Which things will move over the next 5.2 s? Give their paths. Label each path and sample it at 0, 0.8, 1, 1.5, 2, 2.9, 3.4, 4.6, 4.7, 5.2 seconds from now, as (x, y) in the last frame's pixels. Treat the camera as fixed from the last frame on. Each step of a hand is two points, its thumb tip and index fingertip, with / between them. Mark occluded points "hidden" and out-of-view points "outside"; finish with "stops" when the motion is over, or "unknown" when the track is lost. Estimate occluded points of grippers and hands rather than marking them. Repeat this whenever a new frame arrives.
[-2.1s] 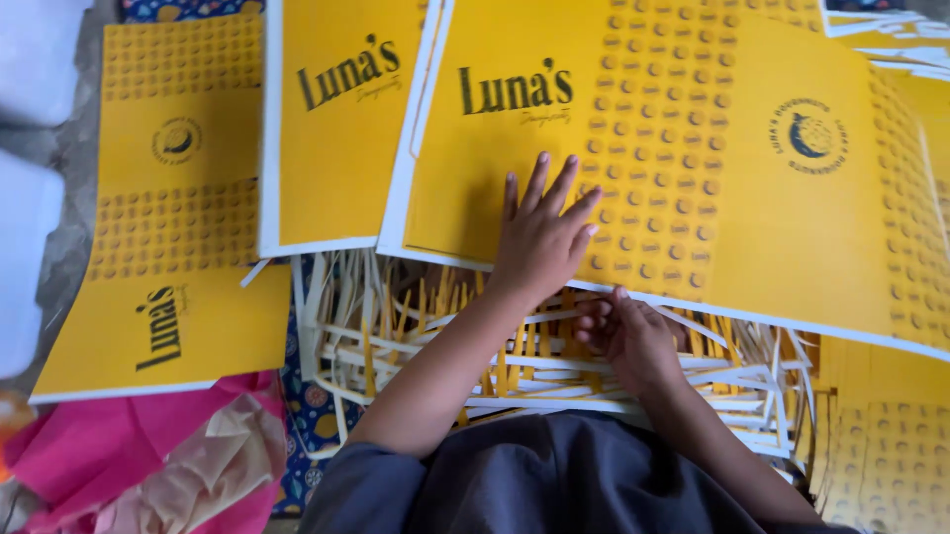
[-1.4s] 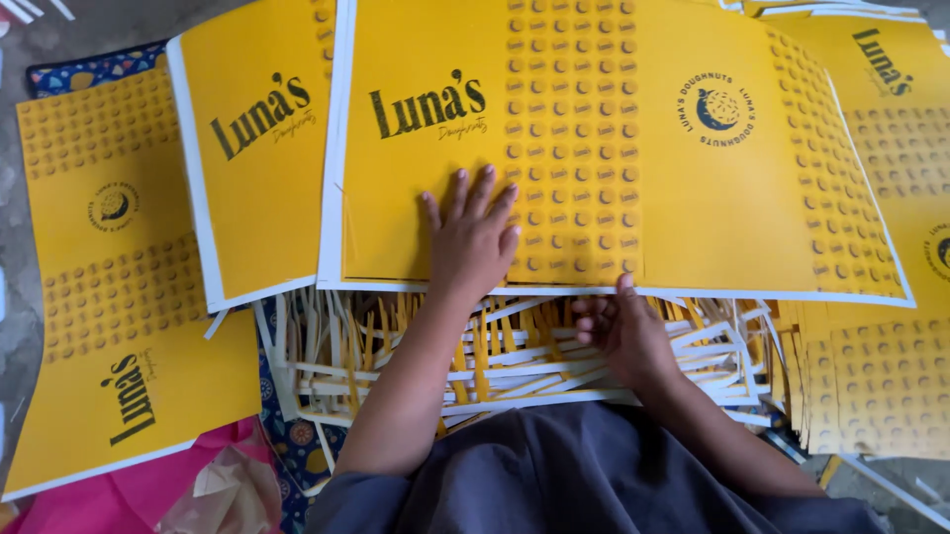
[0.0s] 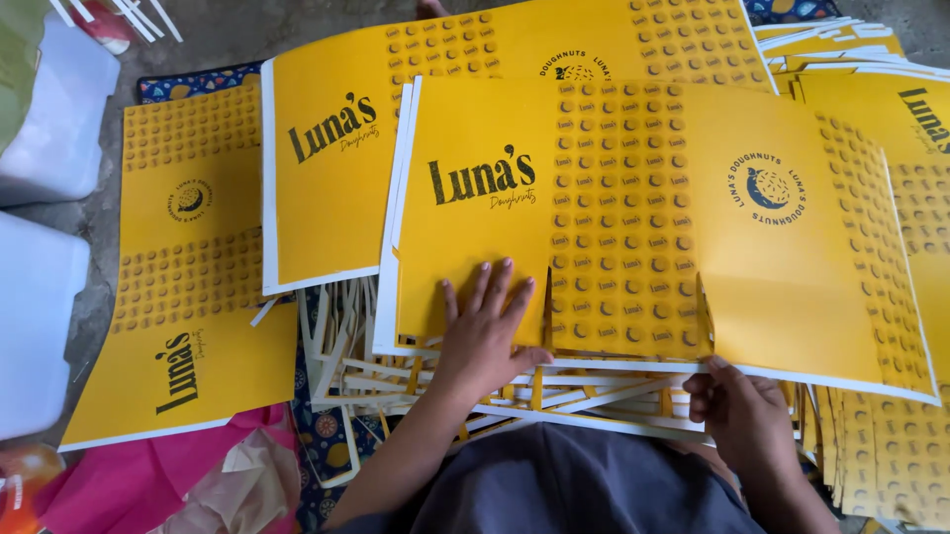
yellow Luna's doughnut box sheet: (675, 230) (598, 204) (569, 198) (554, 189) (556, 191) (551, 197) (527, 193) (456, 171) stops
long white paper trim strip: (698, 366) (617, 340) (577, 328) (579, 346) (643, 321) (688, 385) (699, 413) (630, 441) (634, 437) (620, 392)
left hand: (556, 359)/(531, 280) (471, 356)/(435, 300) (501, 315)/(470, 257) (572, 234)/(553, 209) (565, 247)/(546, 212) (563, 245)/(539, 214) (513, 243)/(503, 210) (598, 247)/(564, 204) (598, 248)/(564, 204) (593, 260)/(563, 212)
right hand: (715, 362)/(700, 371) (624, 335)/(614, 358) (573, 321)/(564, 350) (563, 342)/(560, 373) (718, 326)/(681, 331) (692, 375)/(696, 397) (814, 389)/(796, 404) (646, 385)/(659, 408) (661, 384)/(672, 408) (652, 303)/(648, 314)

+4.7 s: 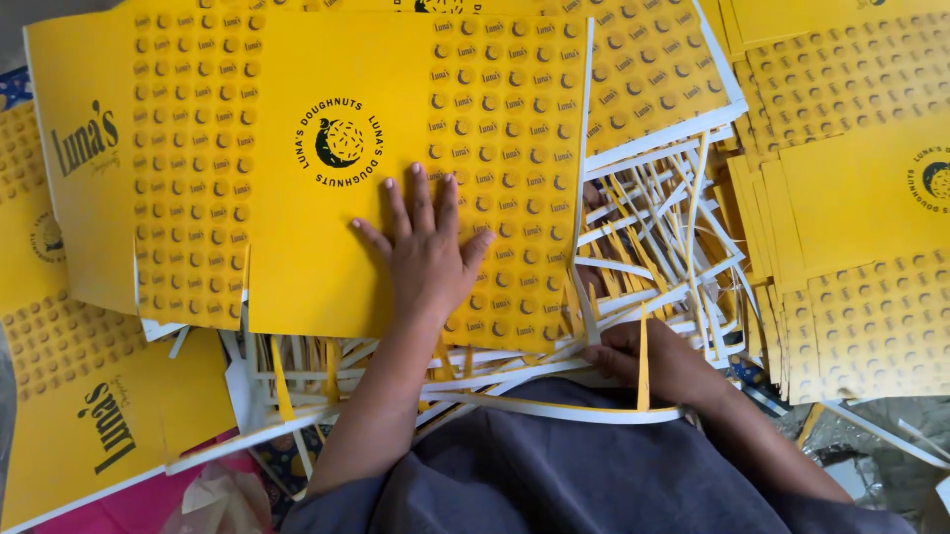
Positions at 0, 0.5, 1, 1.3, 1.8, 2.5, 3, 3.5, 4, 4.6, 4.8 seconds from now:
yellow Luna's doughnut box sheet: (297, 171) (303, 178) (320, 167) (319, 151) (318, 145) (316, 138) (331, 124) (326, 130) (325, 135) (321, 144) (311, 155)
long white paper trim strip: (572, 414) (551, 370) (558, 393) (558, 390) (548, 381) (561, 378) (570, 375) (567, 377) (569, 377) (568, 377) (557, 370)
left hand: (492, 227)/(449, 178) (491, 241)/(450, 188) (503, 251)/(465, 196) (506, 250)/(467, 195) (506, 252)/(468, 194) (505, 255)/(473, 198) (507, 265)/(487, 206) (506, 263)/(484, 202) (504, 265)/(482, 205) (502, 267)/(482, 206) (507, 256)/(480, 189)
right hand: (591, 355)/(606, 377) (570, 269)/(571, 278) (566, 285)/(575, 309) (601, 295)/(604, 309) (580, 209)/(585, 235) (609, 151)/(599, 184) (630, 181)/(642, 211) (680, 135)/(688, 158) (658, 103)/(661, 110) (683, 111)/(693, 120) (755, 126)/(772, 115)

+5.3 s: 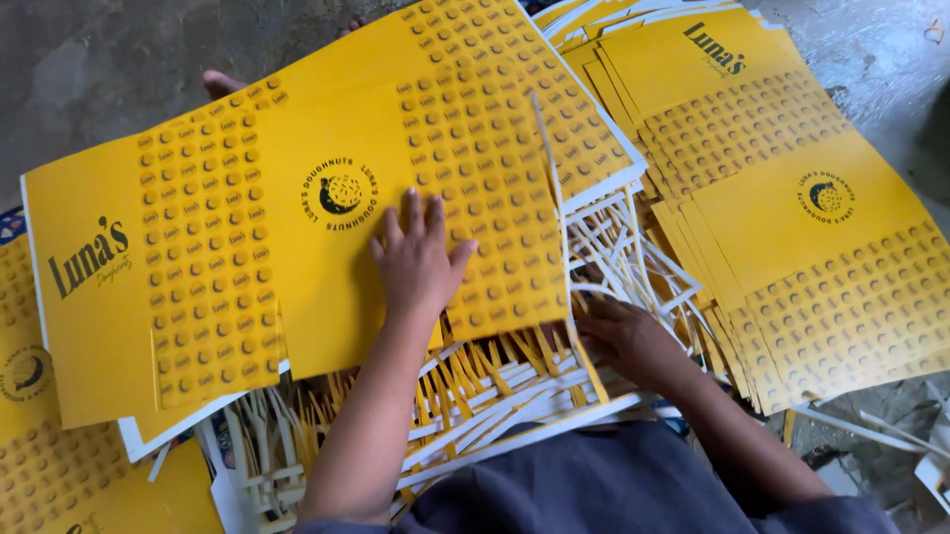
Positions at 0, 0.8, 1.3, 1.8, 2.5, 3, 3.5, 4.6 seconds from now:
yellow Luna's doughnut box sheet: (304, 237) (324, 258) (569, 172) (835, 201) (803, 231) (803, 231) (803, 231) hidden
left hand: (472, 242)/(434, 199) (550, 330)/(530, 275) (619, 364)/(629, 311) (598, 357)/(594, 304) (459, 431)/(419, 358) (469, 407)/(447, 340) (468, 376)/(446, 332) (279, 473)/(223, 475)
right hand: (581, 344)/(575, 328) (584, 258)/(588, 219) (845, 295)/(864, 282) (831, 373)/(850, 379) (664, 327)/(726, 285) (521, 303)/(524, 247) (562, 306)/(559, 267) (465, 317)/(460, 305)

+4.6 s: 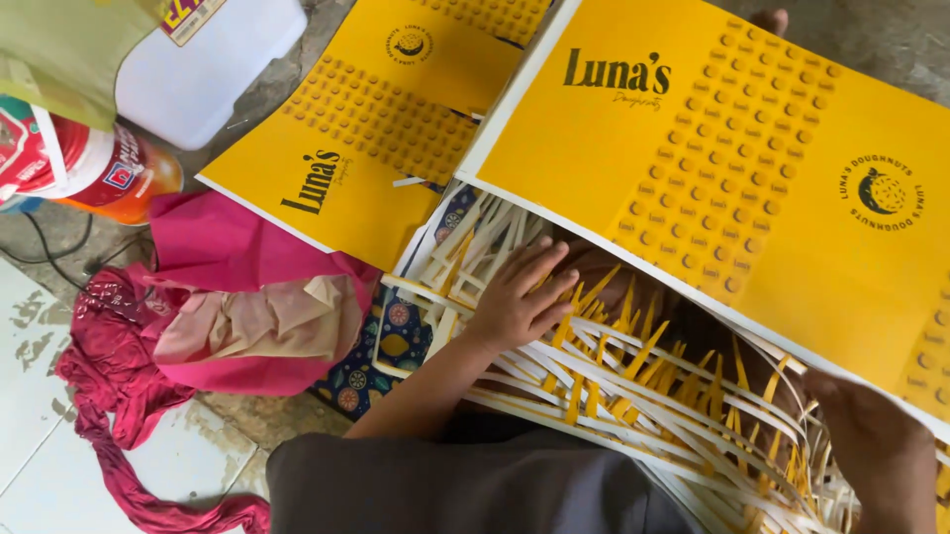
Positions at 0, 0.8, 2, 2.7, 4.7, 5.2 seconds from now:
yellow Luna's doughnut box sheet: (802, 193) (802, 193) (802, 193) (800, 179) (816, 244) (792, 167)
left hand: (574, 307)/(577, 270) (520, 214)/(556, 191) (541, 193)/(539, 205) (534, 223)/(529, 199) (564, 252)/(462, 143) (624, 367)/(640, 365)
right hand: (816, 390)/(813, 378) (695, 304)/(706, 258) (672, 301)/(696, 240) (681, 301)/(701, 243) (922, 374)/(889, 360) (933, 307)/(918, 287)

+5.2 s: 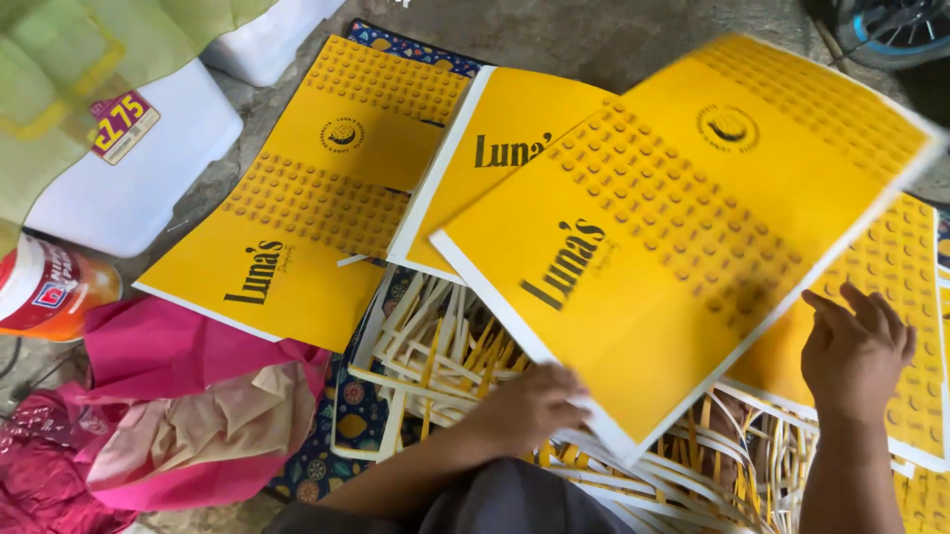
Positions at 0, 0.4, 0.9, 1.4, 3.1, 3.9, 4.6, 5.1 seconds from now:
yellow Luna's doughnut box sheet: (690, 208) (661, 195) (692, 213) (766, 259) hidden (702, 268) (701, 219) (714, 201)
yellow Luna's doughnut box sheet: (527, 126) (527, 126) (527, 126) (527, 126) (695, 249) (556, 161) stops
long white paper trim strip: hidden hidden hidden hidden hidden (452, 319) (613, 394) (599, 360)
left hand: (571, 413)/(585, 409) (548, 360)/(547, 354) (488, 307)/(485, 315) (542, 335)/(545, 324) (442, 207)/(437, 212) (476, 332)/(468, 328) (603, 389)/(606, 397) (520, 314)/(528, 339)
right hand: (822, 316)/(807, 300) (637, 324)/(637, 283) (638, 342)/(645, 300) (649, 409)/(659, 362) unknown

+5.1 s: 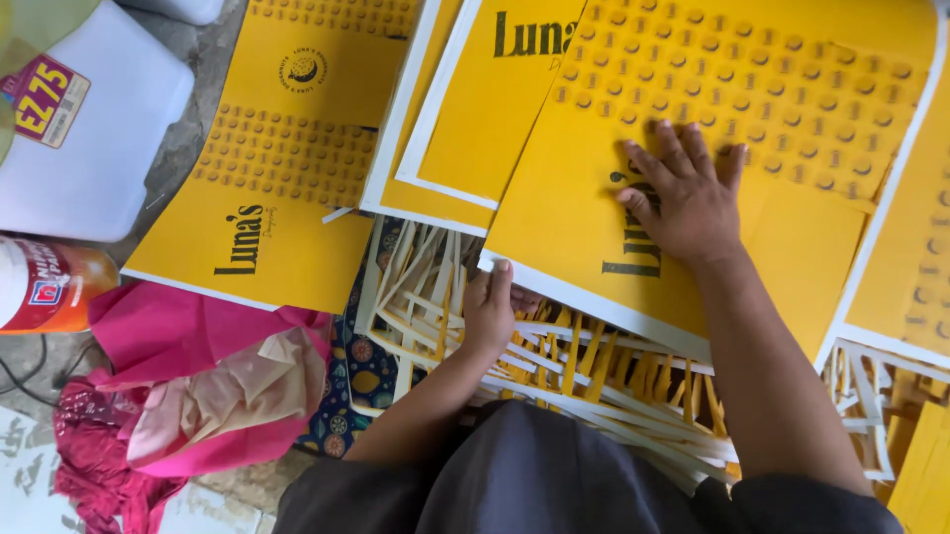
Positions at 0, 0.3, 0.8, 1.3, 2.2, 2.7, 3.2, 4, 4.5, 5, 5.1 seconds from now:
yellow Luna's doughnut box sheet: (727, 96) (725, 113) (742, 126) (762, 130) (780, 113) (815, 113) (821, 117) (860, 181) (866, 199) (866, 205) (867, 210)
long white paper trim strip: (594, 307) (575, 309) (591, 306) (571, 314) (595, 303) (574, 317) (603, 309) (526, 291) (509, 288) (499, 289) (494, 298)
left hand: (500, 267)/(515, 291) (498, 282)/(527, 310) (612, 308)/(618, 333) (584, 311)/(596, 332) (598, 308)/(598, 317) (577, 313)/(582, 323) (631, 347)/(624, 355) (529, 310)/(533, 320) (531, 309)/(530, 309) (527, 305)/(525, 310) (525, 314)/(523, 319)
right hand: (618, 197)/(627, 149) (621, 186)/(633, 141) (624, 184)/(634, 140) (642, 190)/(646, 146) (723, 203)/(735, 161) (727, 194)/(742, 156) (728, 188)/(744, 152) (688, 270)/(715, 223) (665, 242)/(679, 196) (663, 236)/(680, 194) (664, 234)/(682, 192)

